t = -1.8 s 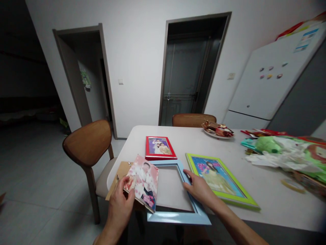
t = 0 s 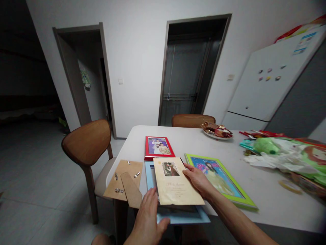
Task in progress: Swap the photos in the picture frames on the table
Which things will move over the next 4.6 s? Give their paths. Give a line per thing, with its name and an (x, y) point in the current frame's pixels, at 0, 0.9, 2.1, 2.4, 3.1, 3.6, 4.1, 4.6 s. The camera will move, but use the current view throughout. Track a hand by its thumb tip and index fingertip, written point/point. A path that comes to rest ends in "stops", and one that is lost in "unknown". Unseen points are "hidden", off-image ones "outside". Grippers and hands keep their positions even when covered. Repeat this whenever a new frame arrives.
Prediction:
light blue picture frame: (172, 191) (170, 189) (170, 188) (169, 188) (172, 184) (172, 184) (168, 187) (168, 185)
pink photo with cream back: (175, 181) (169, 183) (168, 184) (168, 186) (169, 186) (169, 186) hidden hidden
brown backing board with stand: (126, 180) (126, 180) (126, 180) (126, 180) (129, 179) (140, 174) (172, 186) (170, 185)
left hand: (165, 219)/(161, 190) (152, 221)/(155, 194) (152, 220)/(157, 197) (154, 222)/(157, 206) (113, 198)/(118, 183) (130, 195)/(134, 187) (161, 210)/(163, 208) (163, 219)/(164, 206)
right hand: (182, 172)/(176, 162) (178, 174)/(173, 166) (177, 173)/(173, 166) (175, 177)/(176, 176) (134, 198)/(135, 187) (154, 192)/(147, 180) (180, 201)/(171, 191) (179, 191)/(174, 184)

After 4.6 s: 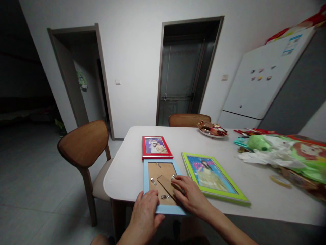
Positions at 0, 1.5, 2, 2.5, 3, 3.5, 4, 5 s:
light blue picture frame: (164, 184) (163, 186) (163, 184) (164, 185) (163, 186) (162, 187) (166, 187) (175, 173)
brown backing board with stand: (163, 182) (163, 184) (163, 182) (163, 174) (161, 186) (161, 187) (164, 186) hidden
left hand: (160, 217)/(161, 205) (160, 218)/(161, 203) (160, 216)/(161, 201) (159, 218)/(159, 196) (159, 219)/(160, 199) (160, 221)/(161, 200) (167, 228)/(167, 204) (178, 191)/(170, 179)
right hand: (175, 189)/(171, 183) (176, 185)/(170, 180) (174, 208)/(164, 209) (155, 184)/(152, 187) (159, 168)/(158, 169) (158, 165)/(159, 166) (161, 160)/(161, 164) (180, 179)/(179, 170)

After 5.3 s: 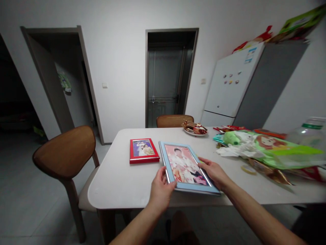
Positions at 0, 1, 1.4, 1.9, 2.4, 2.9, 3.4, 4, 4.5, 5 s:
light blue picture frame: (185, 166) (193, 170) stops
pink photo with cream back: (185, 166) (192, 170) stops
red picture frame with purple wedding photo: (143, 149) (142, 148) (137, 161) (145, 189) (148, 192) stops
purple wedding photo with cream back: (143, 148) (142, 147) (137, 161) hidden hidden hidden hidden hidden hidden hidden
brown backing board with stand: hidden hidden hidden (132, 188) (140, 190) (138, 189) stops
left hand: (175, 181)/(168, 164) (142, 173)/(138, 167) (132, 167)/(133, 165) (158, 222)/(164, 201) (146, 235)/(142, 207) (145, 236)/(142, 215) (143, 235)/(141, 219) (143, 235)/(142, 214) (144, 237)/(140, 217) (143, 234)/(141, 208)
right hand: (196, 163)/(196, 157) (145, 162)/(143, 154) (138, 179)/(137, 174) (158, 173)/(161, 161) (163, 187)/(158, 178) (158, 181)/(156, 180) (145, 209)/(143, 212) (133, 183)/(133, 184) (140, 177)/(137, 174) (148, 197)/(145, 187)

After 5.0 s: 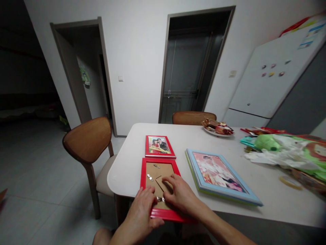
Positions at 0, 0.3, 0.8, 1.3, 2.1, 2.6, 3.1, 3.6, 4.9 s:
purple wedding photo with cream back: hidden hidden (163, 186) (164, 187) (165, 172) (144, 178) (145, 181) (145, 180) (169, 181)
brown backing board with stand: (163, 184) (164, 181) (125, 176) (128, 179) (122, 178) stops
left hand: (161, 226)/(159, 202) (155, 195)/(150, 176) (118, 177)/(115, 168) (117, 182)/(116, 172) (176, 197)/(181, 180) (131, 192)/(128, 177) (130, 195)/(130, 182) (150, 205)/(151, 186) (158, 202)/(157, 185)
right hand: (166, 192)/(163, 181) (168, 185)/(163, 173) (176, 183)/(174, 174) (181, 184)/(178, 172) (180, 173)/(182, 158) (186, 183)/(181, 175) (183, 187)/(180, 179) (163, 183)/(160, 169) (177, 173)/(171, 165)

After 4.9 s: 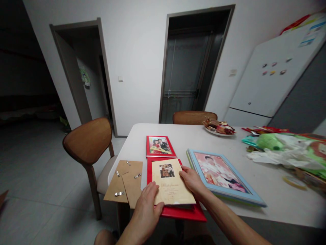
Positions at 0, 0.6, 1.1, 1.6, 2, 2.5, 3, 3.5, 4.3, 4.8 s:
red picture frame with purple wedding photo: (172, 187) (171, 187) (171, 185) (171, 185) (171, 185) (171, 186) (165, 183) stops
brown backing board with stand: (126, 180) (126, 180) (127, 179) (133, 177) (169, 183) (170, 184) (164, 181) (165, 182) (165, 179) (164, 177)
left hand: (160, 204)/(159, 186) (168, 212)/(163, 193) (127, 212)/(129, 188) (125, 194)/(123, 180) (163, 208)/(162, 190) (164, 210)/(164, 197) (163, 214)/(162, 194) (164, 218)/(162, 199) (164, 215)/(161, 194) (163, 216)/(161, 192)
right hand: (178, 174)/(172, 165) (177, 174)/(178, 173) (162, 183)/(158, 176) (142, 194)/(138, 179) (189, 201)/(179, 188) (191, 203)/(182, 192) (178, 197)/(173, 190) (176, 179)/(176, 182) (170, 202)/(164, 202) (164, 190)/(158, 186)

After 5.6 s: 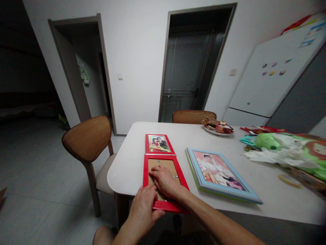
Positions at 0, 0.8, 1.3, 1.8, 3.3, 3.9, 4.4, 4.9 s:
red picture frame with purple wedding photo: (164, 181) (164, 181) (170, 169) (210, 159) (219, 169) stops
purple wedding photo with cream back: hidden hidden hidden (211, 158) (218, 168) stops
brown backing board with stand: (163, 177) (162, 181) (170, 168) hidden hidden hidden hidden hidden
red picture frame with couple portrait: (159, 144) (159, 144) (159, 144) (159, 144) (163, 160) (168, 173) (149, 164) (154, 170)
left hand: (161, 215)/(159, 192) (161, 216)/(159, 191) (164, 197)/(167, 188) (201, 164)/(185, 149) (166, 193)/(165, 173) (176, 200)/(180, 190) (143, 169)/(131, 154) (140, 193)/(140, 181)
right hand: (153, 177)/(148, 176) (159, 157)/(160, 159) unknown

